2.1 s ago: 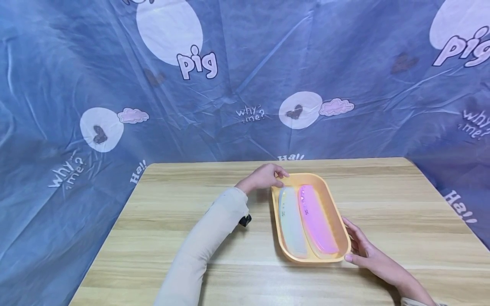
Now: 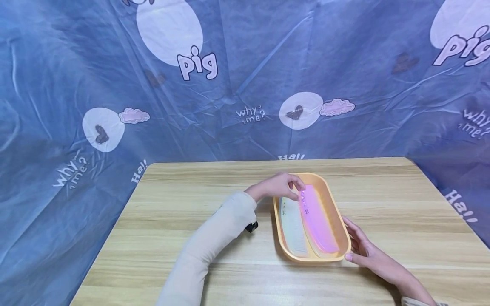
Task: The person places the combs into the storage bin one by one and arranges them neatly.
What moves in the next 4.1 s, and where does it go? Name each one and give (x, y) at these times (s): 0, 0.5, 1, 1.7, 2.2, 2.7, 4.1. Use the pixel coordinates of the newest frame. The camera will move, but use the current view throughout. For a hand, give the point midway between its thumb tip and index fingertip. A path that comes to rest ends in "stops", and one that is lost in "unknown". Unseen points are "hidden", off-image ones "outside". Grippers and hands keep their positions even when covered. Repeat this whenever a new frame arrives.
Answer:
left hand: (308, 196) (309, 207) (306, 209) (300, 214) (299, 214) (300, 215) (302, 219)

